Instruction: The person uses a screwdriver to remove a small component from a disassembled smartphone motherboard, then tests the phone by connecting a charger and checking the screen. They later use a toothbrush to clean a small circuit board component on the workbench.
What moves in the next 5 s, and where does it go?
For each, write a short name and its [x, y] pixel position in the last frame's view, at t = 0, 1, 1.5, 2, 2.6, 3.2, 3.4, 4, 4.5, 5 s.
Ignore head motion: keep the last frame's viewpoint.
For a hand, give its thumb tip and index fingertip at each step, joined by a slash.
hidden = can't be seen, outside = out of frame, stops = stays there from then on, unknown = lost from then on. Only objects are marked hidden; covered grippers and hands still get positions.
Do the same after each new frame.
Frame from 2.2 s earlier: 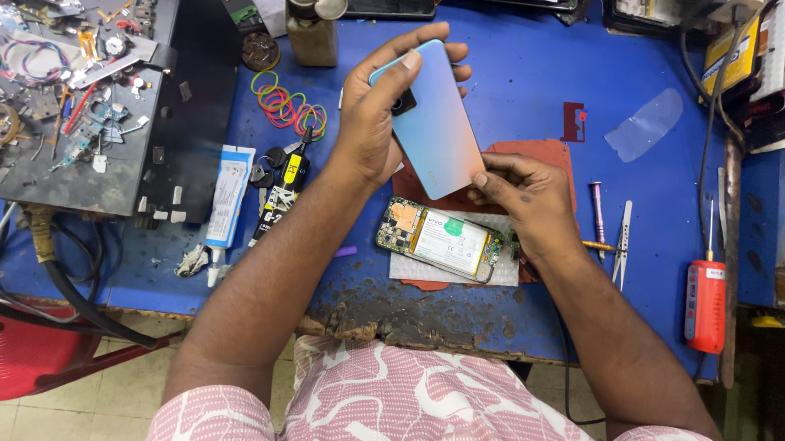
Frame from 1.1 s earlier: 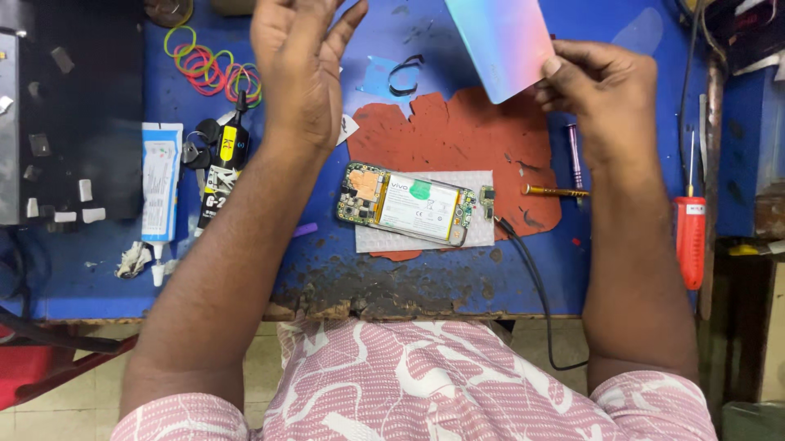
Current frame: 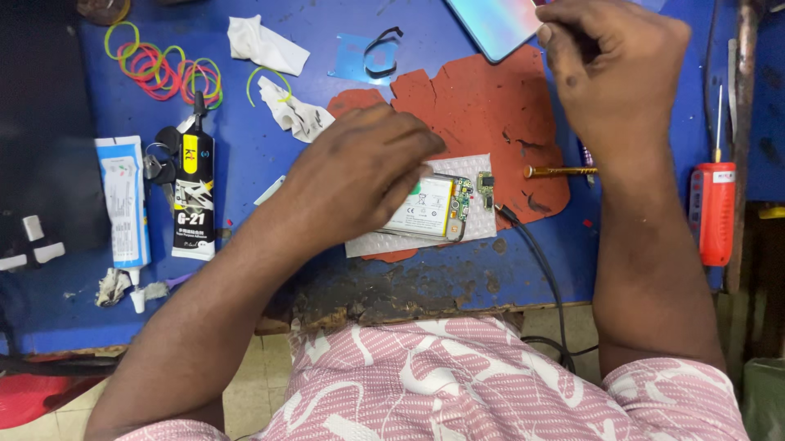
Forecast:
iridescent blue phone back cover: [493, 20] [484, 26] outside stops
black smartphone with open back: [415, 206] [415, 206] [415, 206] [386, 203] [413, 136] [378, 129] [383, 144] [384, 146] [384, 112] [406, 81]
left hand: [417, 176]/[434, 150] [415, 202]/[427, 180] [316, 135]/[322, 126] [348, 145]/[344, 135] [269, 39]/outside [379, 113]/[373, 69] [386, 125]/[382, 80] [391, 127]/[385, 86] [374, 101]/[362, 55] [413, 133]/[393, 75]
right hand: [554, 30]/[550, 16] [526, 49]/[517, 36] [429, 172]/[427, 158] [405, 248]/[388, 178] [436, 190]/[419, 132] [444, 147]/[436, 134] [437, 159]/[436, 152] [435, 163]/[441, 159] [429, 149]/[421, 120] [450, 128]/[443, 97]

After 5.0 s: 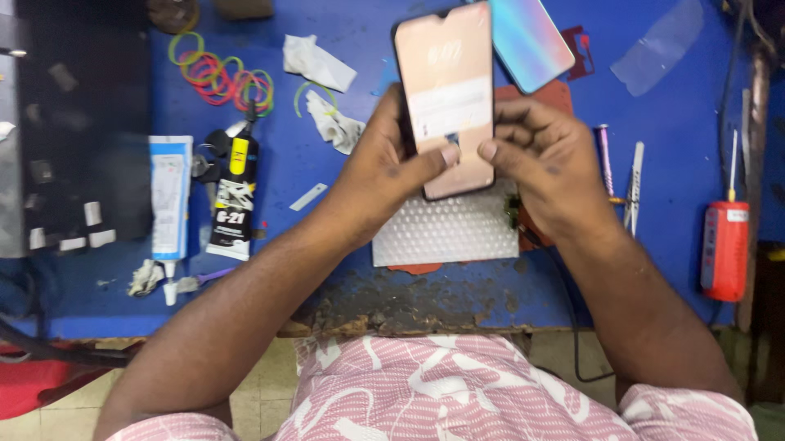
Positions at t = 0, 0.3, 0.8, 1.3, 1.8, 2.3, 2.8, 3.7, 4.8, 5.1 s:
black smartphone with open back: [445, 100] [449, 93] [418, 78] [423, 85] [418, 84] [417, 74] [418, 70] [431, 76] [448, 86] [453, 79]
black charging cable: [575, 331] [575, 331] [580, 251] [512, 183] [495, 169] [485, 169] [519, 263] stops
left hand: [453, 149]/[436, 93] [467, 167]/[457, 124] [444, 121]/[439, 88] [451, 131]/[442, 94] [454, 136]/[441, 95] [459, 139]/[442, 99] [455, 148]/[444, 100] [461, 150]/[447, 116] [470, 161]/[453, 119] [467, 162]/[455, 112]
right hand: [485, 147]/[480, 118] [530, 124]/[534, 92] [546, 233]/[555, 221] [497, 190]/[510, 172] [480, 178]/[499, 160] [473, 177]/[493, 163] [515, 162]/[538, 145] [511, 142]/[506, 122] [495, 157]/[491, 117] [500, 151]/[495, 113]

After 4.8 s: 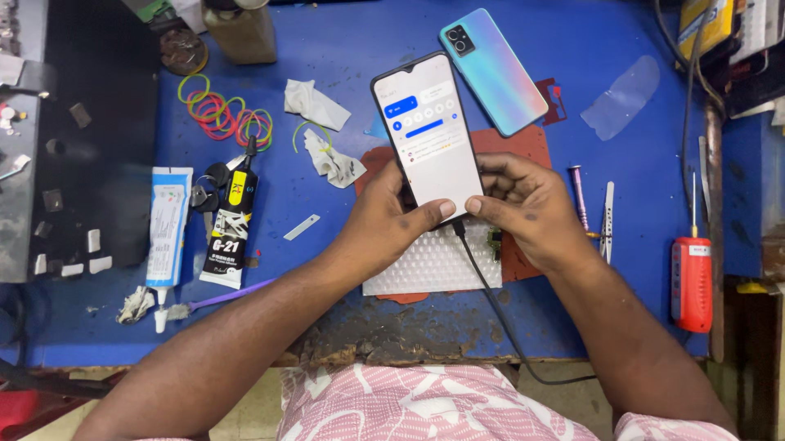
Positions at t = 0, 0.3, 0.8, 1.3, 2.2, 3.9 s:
black smartphone with open back: [428, 140] [433, 135] [438, 133] [442, 130] [574, 85] [585, 93]
small green circuit board: [494, 241] [494, 241] [494, 241] [494, 241] [494, 241] [470, 176]
left hand: [450, 206]/[434, 167] [447, 207]/[436, 162] [441, 205]/[443, 177] [439, 210]/[444, 170] [442, 213]/[451, 164] [260, 139]/[270, 129]
right hand: [473, 202]/[468, 165] [477, 196]/[472, 162] [479, 197]/[475, 159] [481, 194]/[477, 156] [594, 125]/[593, 106] [482, 176]/[472, 162]

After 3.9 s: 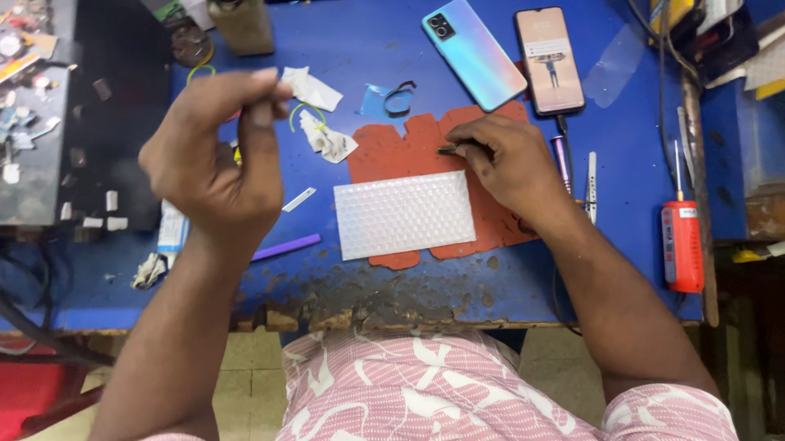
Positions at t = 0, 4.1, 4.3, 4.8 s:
white bubble wrap sheet: [405, 214] [405, 214] [425, 219] [316, 132]
metal motherboard cover plate: hidden hidden [495, 112] [423, 229]
left hand: [249, 86]/[255, 71] [362, 168]/[368, 152] [388, 230]/[406, 167] [296, 143]/[302, 79]

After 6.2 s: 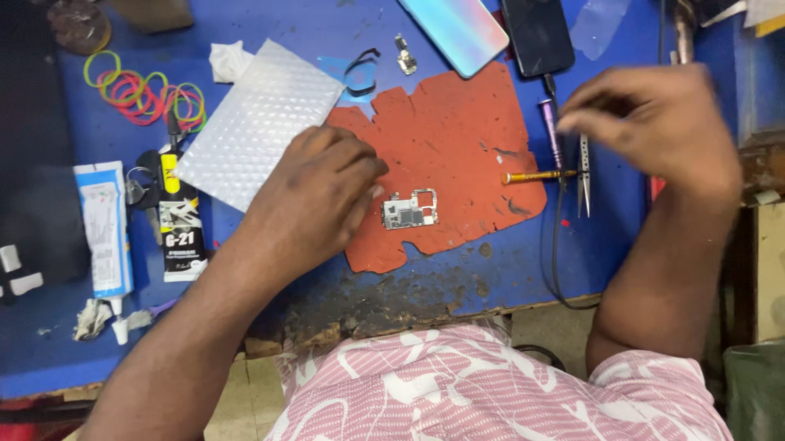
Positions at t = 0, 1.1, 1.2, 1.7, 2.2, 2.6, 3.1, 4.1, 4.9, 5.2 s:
metal motherboard cover plate: [410, 211] [410, 211] [410, 211] [408, 208] [406, 205] [391, 189] stops
purple toothbrush: [162, 306] [210, 315] [226, 321] [433, 133] [460, 90] [466, 80] [456, 125] [422, 164] [392, 183] [385, 186]
left hand: [375, 195]/[380, 174] [195, 325]/[194, 305] [219, 325]/[212, 304] [406, 224]/[417, 216] [392, 231]/[390, 206] [384, 213]/[378, 195] [381, 216]/[369, 165] [381, 215]/[363, 174] stops
right hand: [571, 104]/[578, 96] [453, 164]/[453, 150] [446, 169]/[448, 158] [437, 146]/[420, 134] [467, 104]/[467, 79] [474, 97]/[462, 68] [465, 138]/[467, 113] [456, 170]/[435, 167] [447, 178]/[419, 174] [449, 201]/[420, 185]

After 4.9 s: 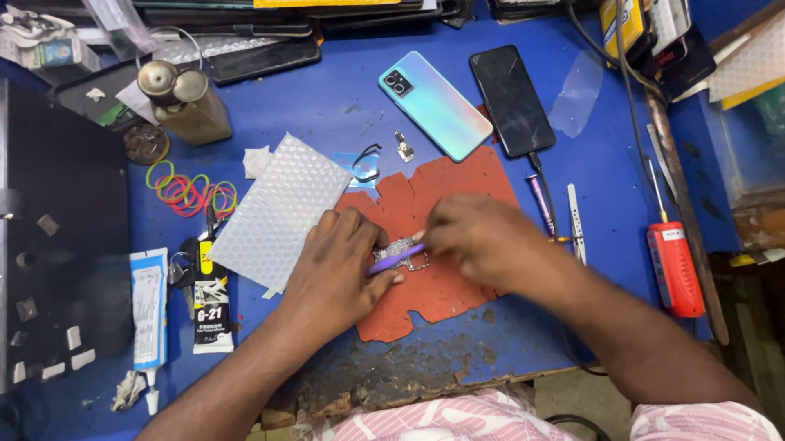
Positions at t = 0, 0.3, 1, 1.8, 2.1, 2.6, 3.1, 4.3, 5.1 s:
purple toothbrush: [407, 254] [401, 257] [426, 236] [408, 251] [408, 252] [406, 250] [425, 236] [419, 244] [420, 248]
right hand: [457, 247]/[432, 244] [461, 267]/[433, 254] [468, 238]/[436, 225] [463, 247]/[440, 247] [466, 249]/[440, 246] [467, 250]/[442, 245] [475, 232]/[453, 232] [476, 238]/[452, 238] [476, 245]/[447, 245]

